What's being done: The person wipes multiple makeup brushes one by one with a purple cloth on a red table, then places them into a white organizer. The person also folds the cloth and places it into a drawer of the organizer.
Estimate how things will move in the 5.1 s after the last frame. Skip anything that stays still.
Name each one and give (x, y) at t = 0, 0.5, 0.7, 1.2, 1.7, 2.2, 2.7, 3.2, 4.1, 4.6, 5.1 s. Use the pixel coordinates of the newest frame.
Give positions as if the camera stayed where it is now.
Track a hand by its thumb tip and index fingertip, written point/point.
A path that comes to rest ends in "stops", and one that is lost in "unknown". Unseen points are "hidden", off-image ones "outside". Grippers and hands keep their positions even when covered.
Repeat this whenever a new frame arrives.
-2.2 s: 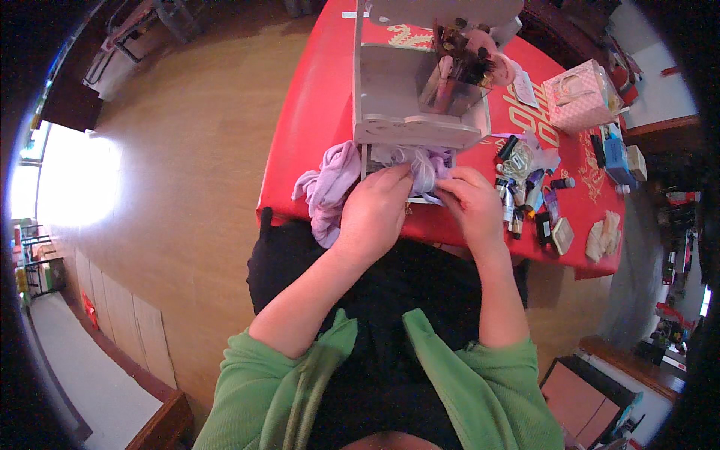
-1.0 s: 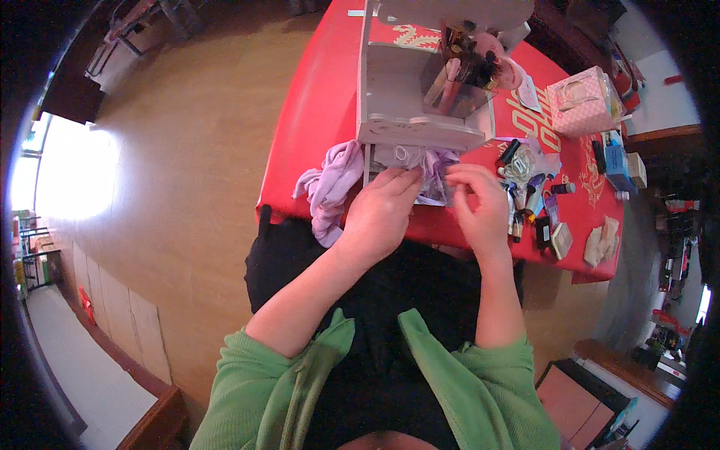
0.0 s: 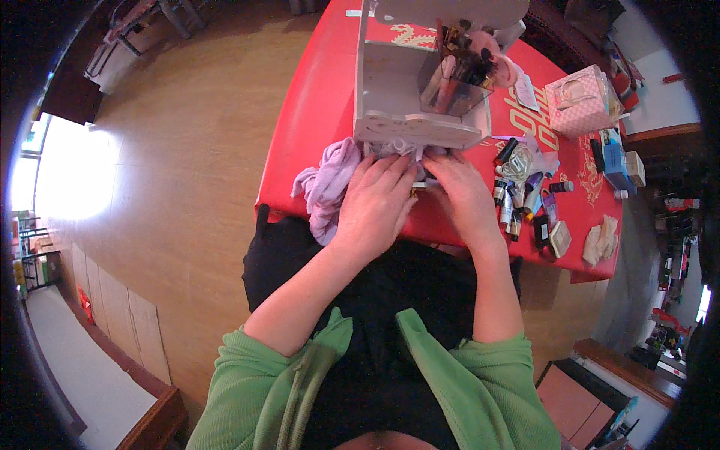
white drawer with gold knob: (409, 171) (410, 163) (409, 159) (403, 158) (399, 158) (396, 150) (398, 152) (395, 149) (398, 151) stops
sheer lilac fabric bundle: (409, 152) (405, 146) (412, 151) (395, 148) (391, 147) (386, 140) (394, 142) (387, 140) (393, 142) (393, 141) (402, 142)
left hand: (414, 201)/(413, 167) (404, 183)/(409, 149) (390, 171)/(401, 147) (348, 149)/(333, 125) (350, 128)/(369, 88) (350, 135)/(377, 96) stops
right hand: (437, 187)/(427, 158) (427, 178)/(421, 154) (435, 177)/(430, 153) (420, 174)/(415, 151) (412, 177)/(405, 154) (415, 162)/(409, 146) (414, 172)/(417, 150) (398, 171)/(400, 143) (411, 171)/(409, 150) (416, 165)/(417, 142) (420, 159)/(484, 138)

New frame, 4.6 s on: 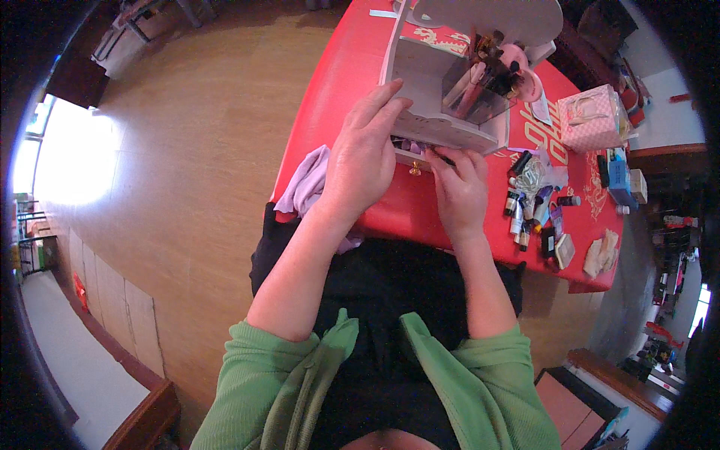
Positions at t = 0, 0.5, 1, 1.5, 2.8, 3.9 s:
sheer lilac fabric bundle: (416, 146) (425, 148) (425, 148) (425, 148) (425, 148) (427, 157)
left hand: (379, 137)/(405, 101) (378, 136)/(406, 101) (381, 136)/(405, 102) (380, 138)/(405, 102) (432, 204)/(453, 182) (414, 163)/(425, 149)
right hand: (435, 171)/(438, 149) (438, 165)/(504, 151) (447, 159)/(479, 139) (430, 151)/(484, 130) (416, 176)/(407, 168) (433, 177)/(437, 153)

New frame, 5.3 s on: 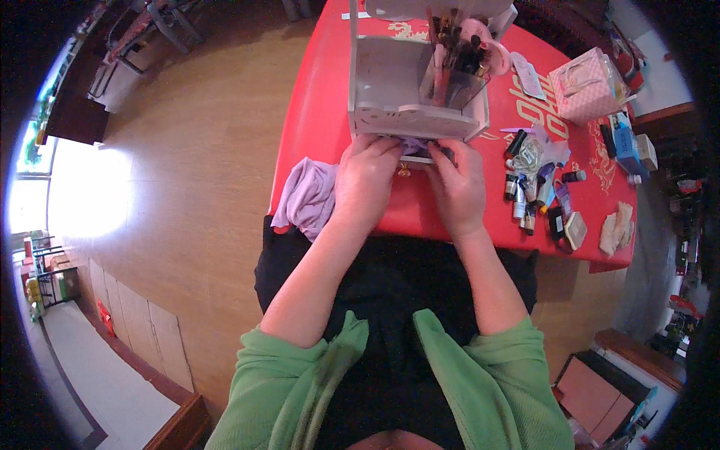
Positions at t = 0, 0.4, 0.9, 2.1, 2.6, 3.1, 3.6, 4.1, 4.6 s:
purple cloth: (308, 196) (308, 196) (308, 196) (333, 216) (394, 201) (437, 174) (443, 172) (447, 167) hidden
white drawer with gold knob: (407, 155) (410, 152) (409, 150) (406, 140) stops
left hand: (388, 166)/(402, 146) (392, 162)/(403, 143) (372, 152)/(329, 127) (343, 172)/(327, 121) (406, 197)/(405, 190) (397, 180)/(396, 166) (407, 228)/(406, 219) (382, 301)/(384, 284) unknown
right hand: (431, 171)/(433, 146) (437, 167)/(444, 148) (429, 158)/(463, 134) (440, 167)/(460, 155) (387, 230)/(399, 182) (427, 201)/(428, 180) (439, 195)/(431, 175) (445, 174)/(438, 160) (445, 166)/(440, 151)

